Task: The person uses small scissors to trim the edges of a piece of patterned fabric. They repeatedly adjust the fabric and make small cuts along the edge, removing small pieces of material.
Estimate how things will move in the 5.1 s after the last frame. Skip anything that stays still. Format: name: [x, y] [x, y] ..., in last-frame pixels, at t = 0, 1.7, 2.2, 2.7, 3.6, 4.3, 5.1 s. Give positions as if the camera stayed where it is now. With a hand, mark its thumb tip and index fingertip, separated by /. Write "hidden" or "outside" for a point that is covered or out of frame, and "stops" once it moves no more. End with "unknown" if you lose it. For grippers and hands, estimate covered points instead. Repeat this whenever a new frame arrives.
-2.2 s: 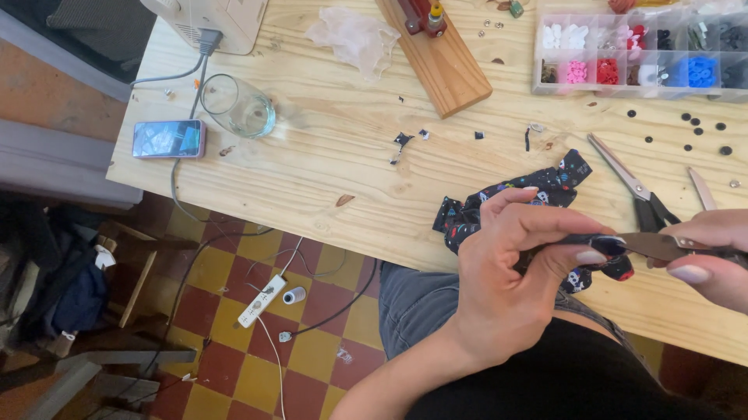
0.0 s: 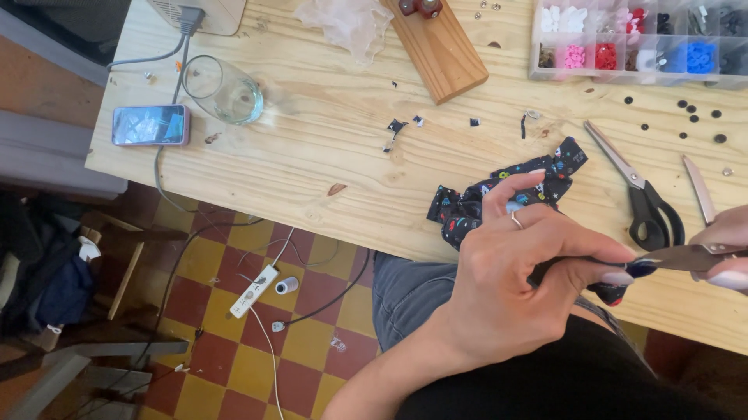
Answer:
black patterned fabric piece: [602, 278] [611, 281] [615, 286] [608, 272] [605, 258] [565, 272] [567, 275]
small metal thread snips: hidden hidden hidden hidden [716, 241] [727, 257] [717, 256]
left hand: [611, 250]/[619, 257] [623, 251]/[638, 257] [605, 245]/[628, 269] [628, 270]/[629, 261] [591, 254]/[596, 229] [597, 270]/[610, 256] [610, 286]/[608, 265]

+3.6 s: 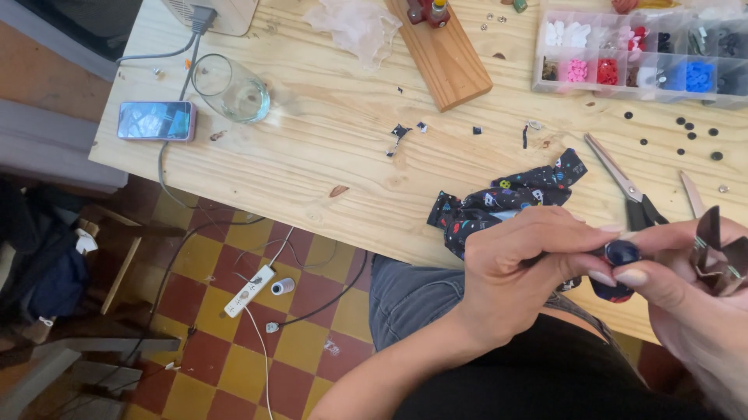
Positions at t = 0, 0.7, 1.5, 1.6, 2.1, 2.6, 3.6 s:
black patterned fabric piece: [610, 264] [571, 275] [574, 277] [573, 277] [570, 273] [582, 261] [579, 256]
small metal thread snips: [719, 251] [724, 271] [716, 270] [714, 270] [714, 270] [702, 257] [664, 210]
left hand: [599, 258]/[604, 233] [602, 274]/[616, 260] [616, 289]/[615, 268] [617, 289]/[617, 268] [615, 284]/[611, 266] [598, 263]/[596, 239] [589, 262]/[587, 236]
right hand: [624, 272]/[626, 246] [729, 309]/[715, 283] [703, 301]/[720, 285] [702, 298]/[730, 288] [690, 292]/[705, 281] unknown

